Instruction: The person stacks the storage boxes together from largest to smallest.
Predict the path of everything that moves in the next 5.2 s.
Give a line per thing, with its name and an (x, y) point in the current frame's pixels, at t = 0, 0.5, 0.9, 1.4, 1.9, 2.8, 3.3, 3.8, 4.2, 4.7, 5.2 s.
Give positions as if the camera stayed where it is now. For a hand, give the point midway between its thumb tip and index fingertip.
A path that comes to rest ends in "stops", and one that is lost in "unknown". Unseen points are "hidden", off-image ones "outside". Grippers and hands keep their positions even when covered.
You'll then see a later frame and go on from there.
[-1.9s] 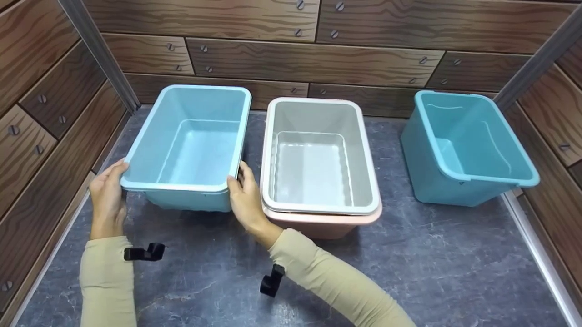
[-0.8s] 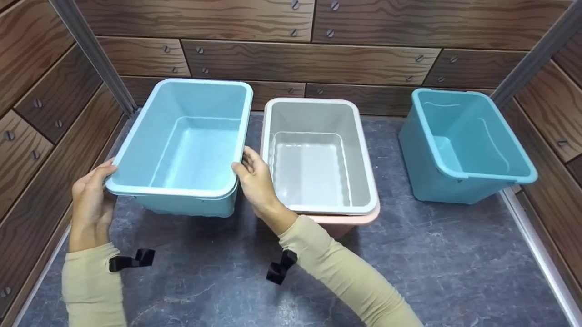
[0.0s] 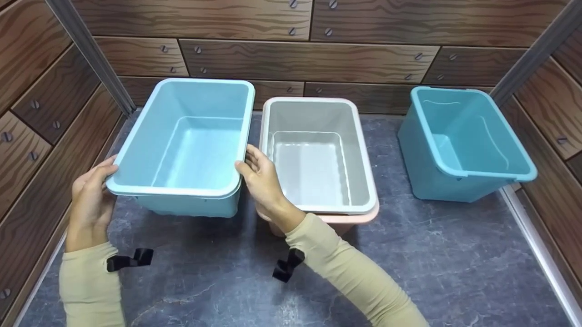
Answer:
nested light blue storage boxes: (185, 145) (184, 143) (184, 142) (184, 140) (183, 137) (184, 132) (185, 130) (186, 127) (187, 124) (193, 122) (197, 121)
left hand: (134, 166) (131, 162) (129, 161) (128, 160) (125, 158) (124, 154) (124, 153) (122, 149) (122, 147) (127, 144) (131, 142)
right hand: (251, 157) (250, 155) (251, 156) (252, 153) (253, 150) (257, 145) (259, 142) (261, 140) (264, 138) (271, 135) (275, 133)

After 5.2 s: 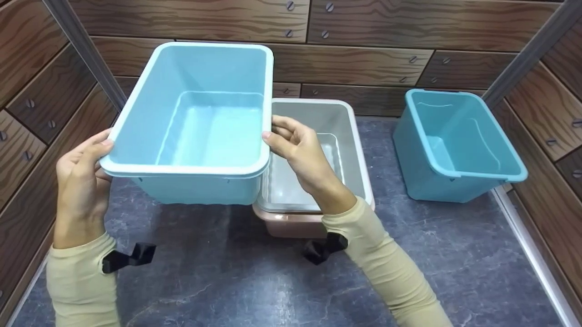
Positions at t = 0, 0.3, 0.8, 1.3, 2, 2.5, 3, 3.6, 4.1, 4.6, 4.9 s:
nested light blue storage boxes: (195, 120) (196, 119) (200, 119) (203, 117) (210, 118) (214, 119) (219, 118) (225, 118) (231, 121) (237, 121) (237, 121)
left hand: (129, 140) (130, 140) (134, 138) (136, 138) (144, 139) (148, 139) (154, 138) (161, 139) (168, 141) (176, 141) (178, 137)
right hand: (272, 132) (275, 132) (280, 131) (284, 133) (292, 132) (296, 132) (300, 132) (307, 131) (309, 134) (313, 131) (315, 128)

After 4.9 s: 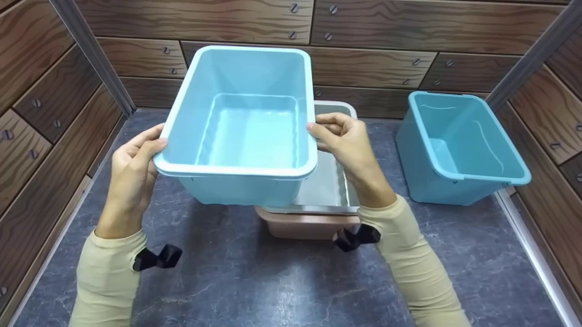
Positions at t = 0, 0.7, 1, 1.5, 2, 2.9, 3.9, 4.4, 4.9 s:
nested light blue storage boxes: (241, 122) (242, 122) (244, 122) (251, 122) (259, 123) (276, 123) (288, 123) (295, 123) (301, 123)
left hand: (182, 137) (187, 126) (186, 128) (193, 128) (203, 128) (217, 128) (228, 129) (235, 130) (242, 129)
right hand: (318, 129) (318, 124) (320, 124) (325, 125) (333, 124) (350, 124) (360, 123) (366, 123) (373, 123)

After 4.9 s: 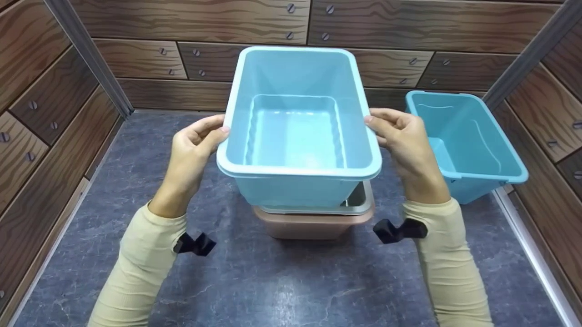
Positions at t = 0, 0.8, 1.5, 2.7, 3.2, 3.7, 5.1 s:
nested light blue storage boxes: (298, 123) (308, 123) (316, 123) (319, 126) (319, 129) (317, 132) (317, 136)
left hand: (239, 130) (250, 129) (259, 131) (264, 136) (266, 139) (267, 143) (268, 149)
right hand: (370, 122) (380, 122) (385, 123) (385, 127) (384, 129) (380, 131) (377, 139)

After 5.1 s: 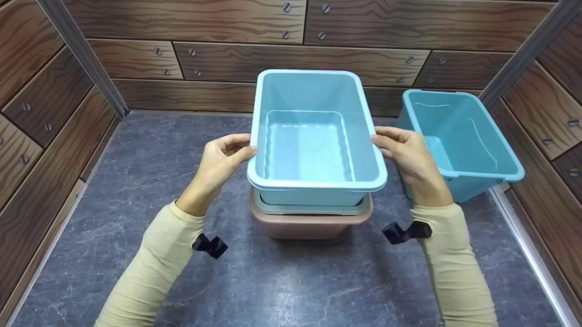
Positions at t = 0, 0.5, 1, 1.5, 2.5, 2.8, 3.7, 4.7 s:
left hand: (265, 150) (266, 152) (266, 154) (266, 157) (267, 160) stops
right hand: (374, 138) (375, 141) (375, 142) (373, 144) (372, 148) (373, 148) (371, 151) (370, 154)

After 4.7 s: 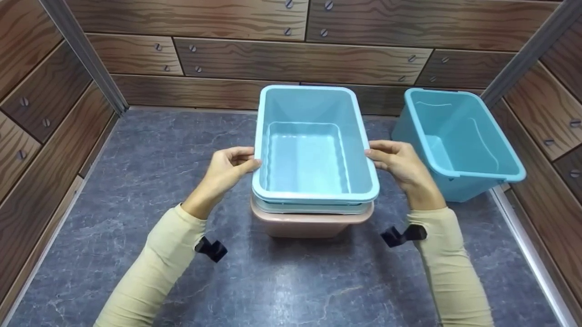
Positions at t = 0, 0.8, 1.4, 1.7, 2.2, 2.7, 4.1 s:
right hand: (371, 153) (370, 155) (370, 157) (369, 158) (369, 158) (370, 158) (371, 170)

